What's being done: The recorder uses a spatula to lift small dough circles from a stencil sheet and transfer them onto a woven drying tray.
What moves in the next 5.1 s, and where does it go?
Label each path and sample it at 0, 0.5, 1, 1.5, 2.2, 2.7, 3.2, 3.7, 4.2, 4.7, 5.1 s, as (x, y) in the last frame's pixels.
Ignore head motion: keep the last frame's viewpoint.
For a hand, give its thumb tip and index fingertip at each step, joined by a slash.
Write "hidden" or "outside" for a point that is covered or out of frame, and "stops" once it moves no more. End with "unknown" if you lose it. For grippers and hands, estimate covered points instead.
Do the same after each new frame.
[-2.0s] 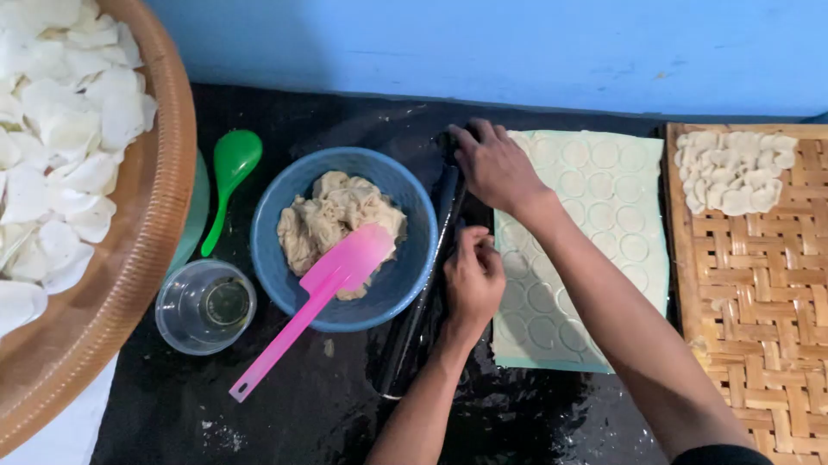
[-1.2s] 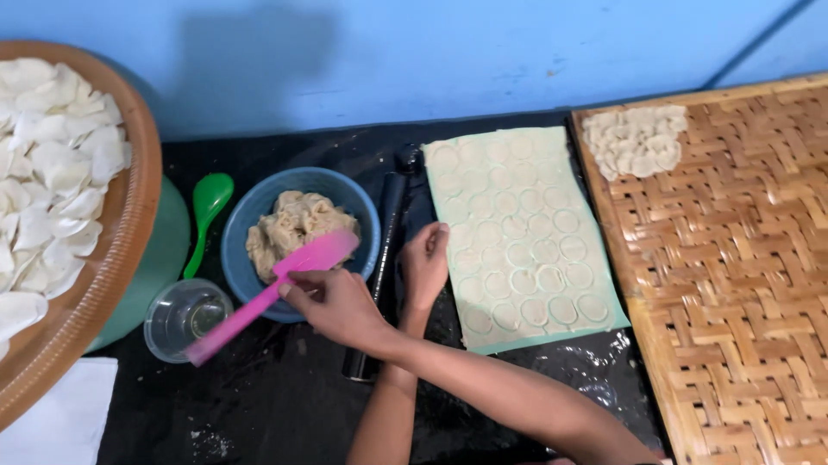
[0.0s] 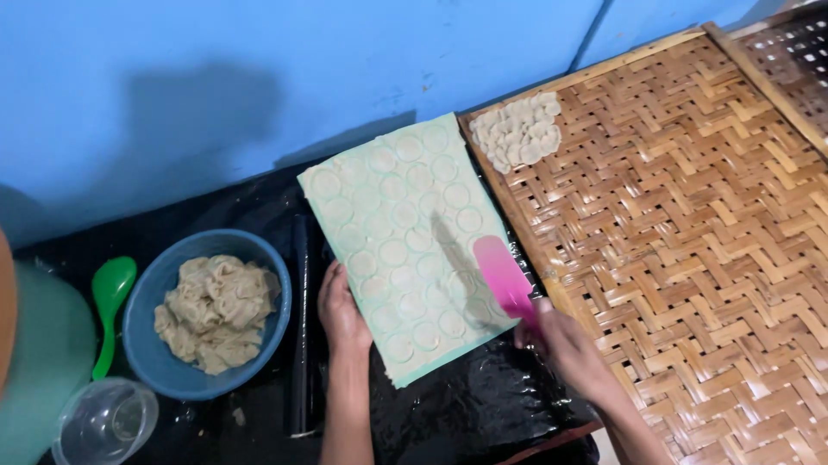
pink spatula: (523, 305) (507, 267) (459, 262) (454, 288) (444, 269) (438, 263) (460, 262) (447, 253) (442, 250) (446, 257) (452, 256)
green stencil sheet with dough: (410, 245) (445, 278) stops
crumpled dough circle: (336, 211) (336, 211) (336, 211) (336, 211) (336, 211) (336, 211) (336, 211) (336, 211) (336, 211) (379, 226) (387, 220)
left hand: (341, 269)/(349, 253) (358, 277)/(368, 268) (347, 272)/(368, 253) (364, 271)/(370, 252) (372, 276)/(373, 255) (373, 276)/(379, 260) (349, 270)/(376, 253) stops
right hand: (539, 308)/(522, 331) (495, 278)/(504, 270) (446, 268)/(455, 261) (444, 296)/(456, 293) (434, 280)/(446, 274) (428, 271)/(441, 267) (446, 272)/(456, 253) (442, 260)/(450, 227) (435, 258)/(448, 239) (437, 257)/(440, 259) (446, 256)/(444, 262)

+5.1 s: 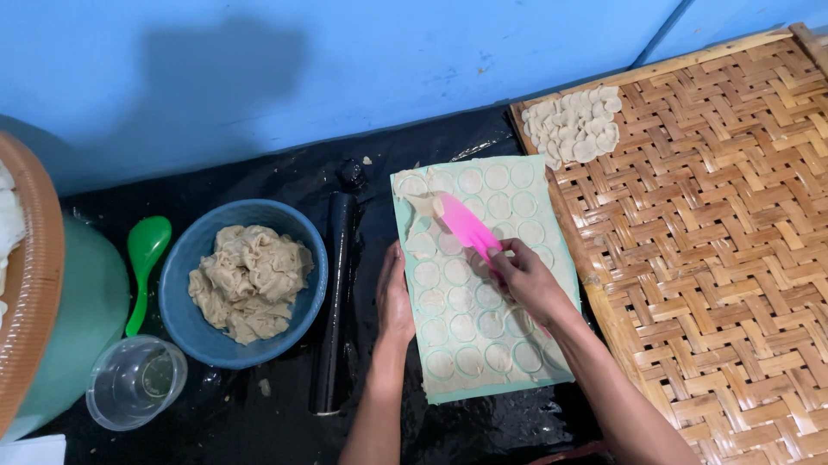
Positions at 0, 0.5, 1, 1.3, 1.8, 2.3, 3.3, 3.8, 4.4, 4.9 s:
pink spatula: (493, 251) (508, 246) (494, 248) (484, 243) (487, 234) (473, 245) (520, 244) stops
right hand: (491, 251)/(486, 256) (503, 257)/(521, 240) (491, 256)/(506, 235) (481, 252)/(495, 235) (484, 244)/(492, 221) (473, 255)/(478, 229) (512, 244)/(524, 256) (512, 249)/(522, 259) (508, 251)/(515, 262) (494, 239)/(530, 219)

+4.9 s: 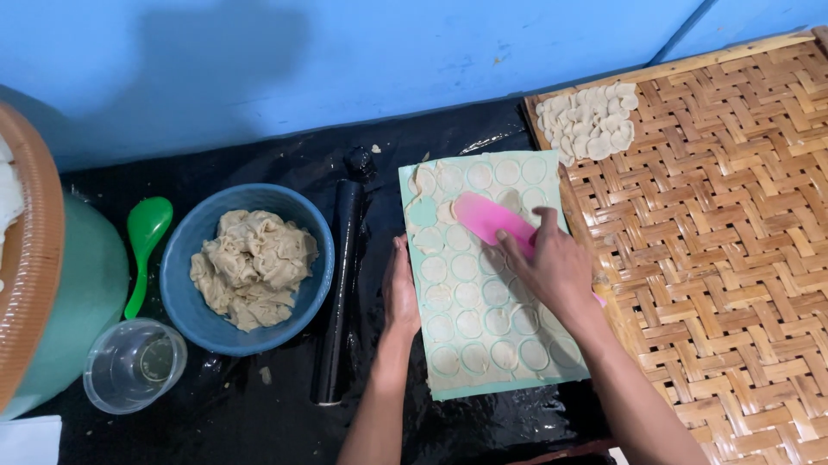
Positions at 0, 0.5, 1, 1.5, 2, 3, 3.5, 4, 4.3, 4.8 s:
pink spatula: (524, 236) (520, 221) (520, 220) (531, 224) (499, 284) (506, 265) (506, 258) (494, 259) (493, 256) (549, 250)
small dough circle: (430, 240) (430, 240) (430, 240) (430, 240) (430, 240) (430, 240) (430, 240) (426, 240) (429, 229) (491, 212)
right hand: (501, 234)/(538, 215) (454, 220)/(514, 204) (459, 218)/(517, 205) (511, 223)/(527, 210) (507, 276)/(506, 248) (499, 273)/(515, 261) (493, 263)/(515, 277) (485, 260)/(505, 278) (487, 255)/(502, 287) (550, 247)/(552, 280)

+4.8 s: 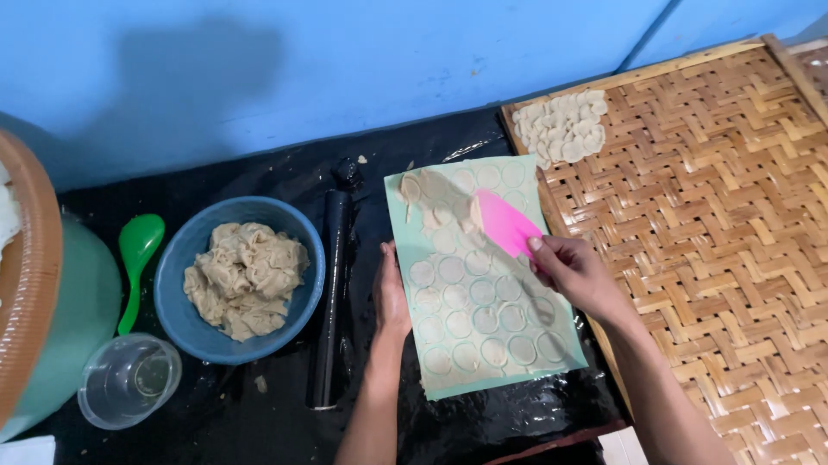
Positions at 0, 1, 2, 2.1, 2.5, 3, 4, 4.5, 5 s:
pink spatula: (532, 247) (607, 200) (496, 231) (489, 226) (473, 201) (416, 167) (455, 136) (441, 116) (286, 216)
small dough circle: (476, 212) (549, 165) (545, 175) stops
thin dough scrap: (406, 200) (406, 200) (406, 200) (406, 200) (406, 200) hidden hidden (424, 158) (300, 240)
right hand: (532, 244)/(536, 275) (606, 207)/(608, 206) (502, 246)/(504, 231) (493, 240)/(495, 226) (463, 219)/(479, 217) (411, 193)/(425, 188) (446, 162)/(452, 174) (428, 143)/(431, 154) (293, 243)/(292, 240)

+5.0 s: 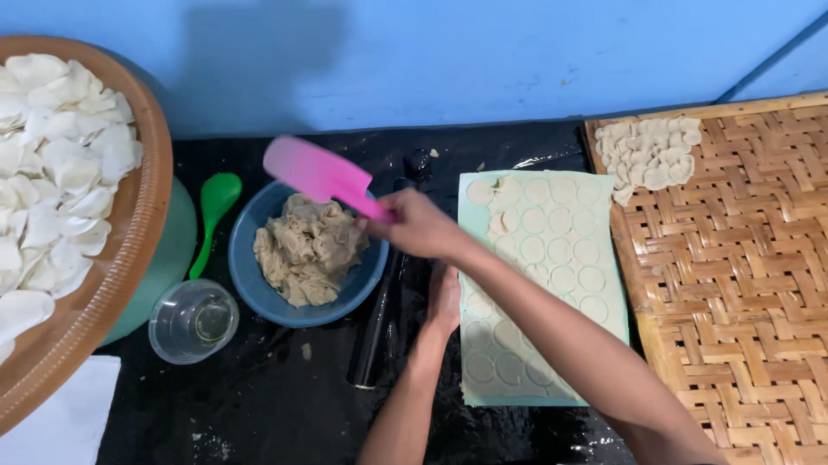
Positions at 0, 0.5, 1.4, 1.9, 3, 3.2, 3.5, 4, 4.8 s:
pink spatula: (360, 201) (331, 208) (561, 263) (567, 280) (564, 282) (557, 287) (548, 293) (511, 305) (550, 292)
crumpled dough circle: (499, 223) (499, 223) (499, 223) (499, 223) (499, 223) (499, 223) (494, 237) (462, 256) (464, 258)
left hand: (453, 254)/(462, 239) (459, 250)/(464, 243) (452, 249)/(469, 238) (454, 249)/(474, 239) (453, 250)/(473, 239) (454, 252)/(474, 241) (453, 251)/(473, 241) (439, 252)/(474, 242) (460, 252)/(454, 222)
right hand: (362, 228)/(361, 225) (346, 225)/(338, 206) (568, 280)/(571, 275) (573, 292)/(576, 288) (569, 298)/(572, 288) (558, 300)/(563, 289) (552, 304)/(555, 293) (527, 335)/(523, 302) (553, 309)/(558, 292)

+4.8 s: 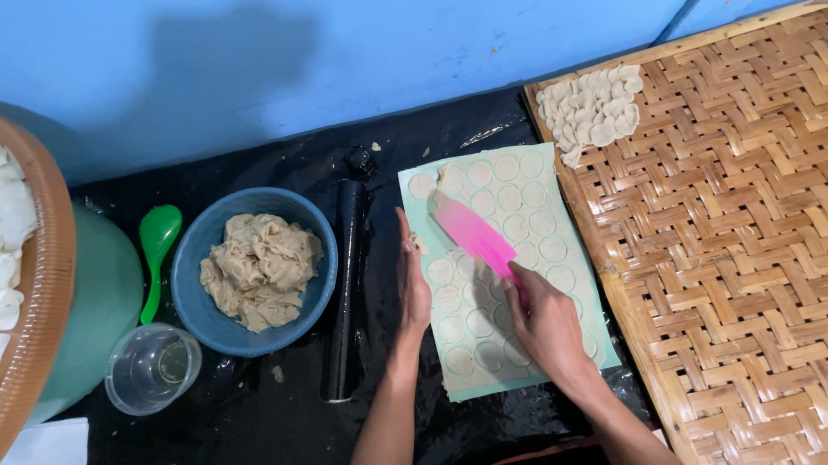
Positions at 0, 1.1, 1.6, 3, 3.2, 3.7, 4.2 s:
pink spatula: (503, 267) (510, 245) (488, 231) (632, 211) (644, 212) (557, 265) (538, 282)
small dough circle: (422, 186) (422, 186) (422, 186) (601, 151) (583, 155) stops
left hand: (405, 241)/(399, 209) (391, 248)/(392, 215) (395, 248)/(403, 212) (397, 244)/(419, 224) stops
right hand: (508, 284)/(512, 265) (514, 264)/(517, 246) (492, 251)/(495, 227) (635, 220)/(639, 218) (644, 220)/(650, 215) (567, 287)/(565, 261) (542, 297)/(545, 278)

